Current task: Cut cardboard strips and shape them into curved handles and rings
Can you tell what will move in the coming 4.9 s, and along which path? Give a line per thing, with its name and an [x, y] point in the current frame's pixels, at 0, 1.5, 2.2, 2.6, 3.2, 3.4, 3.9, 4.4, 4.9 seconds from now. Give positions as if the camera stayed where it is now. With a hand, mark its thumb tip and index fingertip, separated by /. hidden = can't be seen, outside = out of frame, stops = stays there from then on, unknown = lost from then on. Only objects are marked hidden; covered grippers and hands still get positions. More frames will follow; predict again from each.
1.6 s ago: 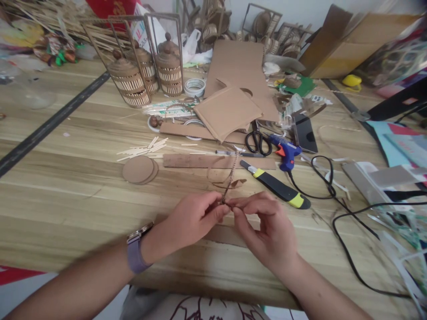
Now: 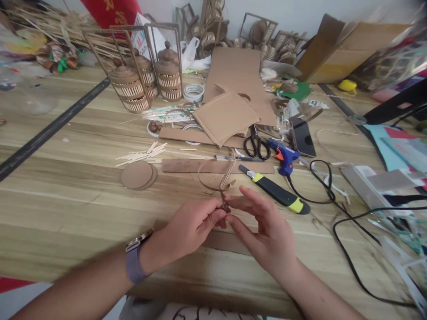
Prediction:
narrow corrugated cardboard strip: [226, 177] [215, 182] [224, 185] stops
thin brown paper liner strip: [228, 193] [218, 200] [232, 192] [231, 195] [230, 195] [228, 194] [228, 200] [228, 203] [230, 205]
right hand: [230, 216]/[237, 189] [233, 211]/[230, 198] [232, 212]/[229, 214] [232, 212]/[236, 223] [232, 215]/[232, 216] [227, 214]/[228, 201] [230, 213]/[228, 213] [239, 209]/[251, 207] [231, 215]/[227, 214]

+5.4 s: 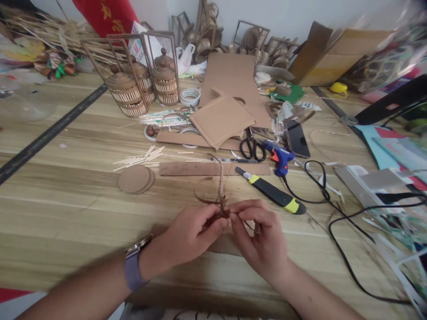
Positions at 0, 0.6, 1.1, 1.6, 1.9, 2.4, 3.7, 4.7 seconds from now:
narrow corrugated cardboard strip: [221, 185] [222, 185] [219, 190] [209, 152] [167, 128] [234, 141] [281, 229] [246, 271]
thin brown paper liner strip: [227, 208] [231, 205] [272, 183] [250, 189] [243, 183] [226, 202] [248, 210] [231, 233]
left hand: [227, 219]/[217, 233] [219, 216]/[217, 232] [215, 207]/[213, 222] [195, 183]/[199, 191] [156, 160]/[170, 170] [198, 184]/[200, 184] [218, 203]/[219, 203] [215, 214]/[214, 220]
right hand: [233, 217]/[236, 221] [238, 209]/[244, 207] [266, 179]/[271, 179] [249, 187]/[252, 187] [254, 184]/[257, 182] [245, 194]/[247, 195] [229, 203]/[228, 204] [227, 223]/[215, 220]

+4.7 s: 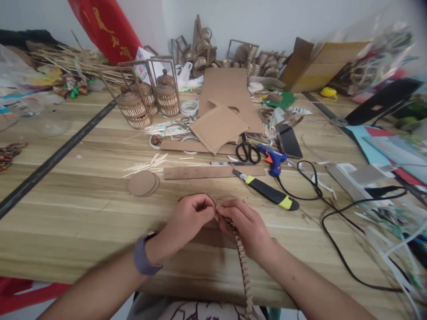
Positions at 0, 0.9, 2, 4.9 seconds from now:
narrow corrugated cardboard strip: [242, 258] [246, 240] [222, 188] [151, 156]
thin brown paper liner strip: [229, 227] [233, 233] [246, 194] hidden
thin brown paper liner strip: [200, 195] [193, 187] [184, 223] hidden
left hand: [214, 210]/[214, 215] [212, 217]/[201, 216] [210, 203]/[212, 198] unknown
right hand: [225, 218]/[214, 215] [220, 221]/[212, 221] [229, 196]/[229, 187] unknown

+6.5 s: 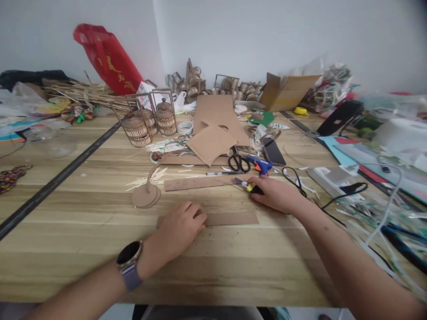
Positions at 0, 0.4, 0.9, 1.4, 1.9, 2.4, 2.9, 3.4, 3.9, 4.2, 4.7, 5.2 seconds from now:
wide flat cardboard strip: [208, 181] [214, 181] [208, 141] [229, 203] [210, 207] [211, 206] [213, 203] stops
left hand: [199, 220]/[202, 217] [188, 186]/[188, 181] [172, 160]/[172, 163] [186, 203]/[190, 201] [184, 212]/[189, 206] [182, 220]/[191, 200] [183, 208]/[190, 199] [180, 207]/[186, 199] [176, 210]/[187, 197] [173, 211]/[185, 196] stops
right hand: [255, 193]/[249, 184] [253, 189]/[246, 181] [241, 191]/[238, 179] [269, 179]/[265, 179] [231, 221]/[223, 203] [240, 213]/[232, 199] [245, 206]/[242, 201] [243, 206]/[239, 200] [247, 207]/[239, 198] stops

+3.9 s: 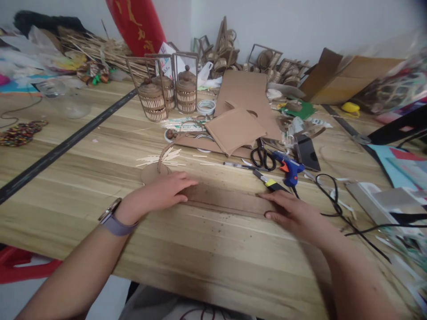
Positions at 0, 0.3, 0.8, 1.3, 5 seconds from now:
wide flat cardboard strip: [227, 198] [224, 197] [226, 198] [224, 197] [255, 203]
black and clear pen: [243, 166] [243, 166] [243, 166] [243, 166] [326, 215]
left hand: [185, 196]/[198, 185] [182, 197]/[196, 184] [181, 197]/[195, 184] [180, 194]/[194, 185] [222, 196]/[245, 206]
right hand: [265, 211]/[256, 197] [265, 209]/[255, 197] [265, 210]/[256, 197] [265, 211]/[255, 196] [300, 201]/[295, 203]

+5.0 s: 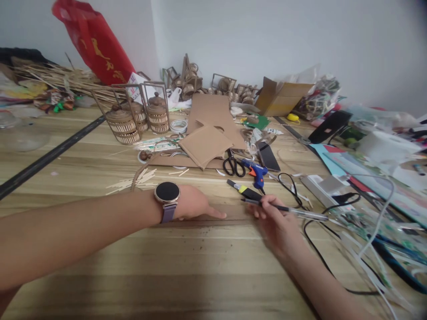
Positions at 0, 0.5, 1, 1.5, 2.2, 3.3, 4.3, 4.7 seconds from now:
wide flat cardboard strip: [231, 210] [228, 211] [217, 207] [216, 207] [215, 206] [218, 207] [222, 212] [223, 213]
black and clear pen: [284, 209] [255, 224] [242, 227] [242, 227] [243, 226] [282, 219] [245, 226] [275, 222]
left hand: [200, 210]/[223, 215] [188, 209]/[221, 216] unknown
right hand: [263, 201]/[261, 203] [229, 221]/[227, 224] [225, 221]/[225, 213] [226, 219]/[222, 214] [226, 218]/[222, 214] [251, 207]/[242, 200] [217, 223]/[214, 223] [245, 220]/[242, 219]

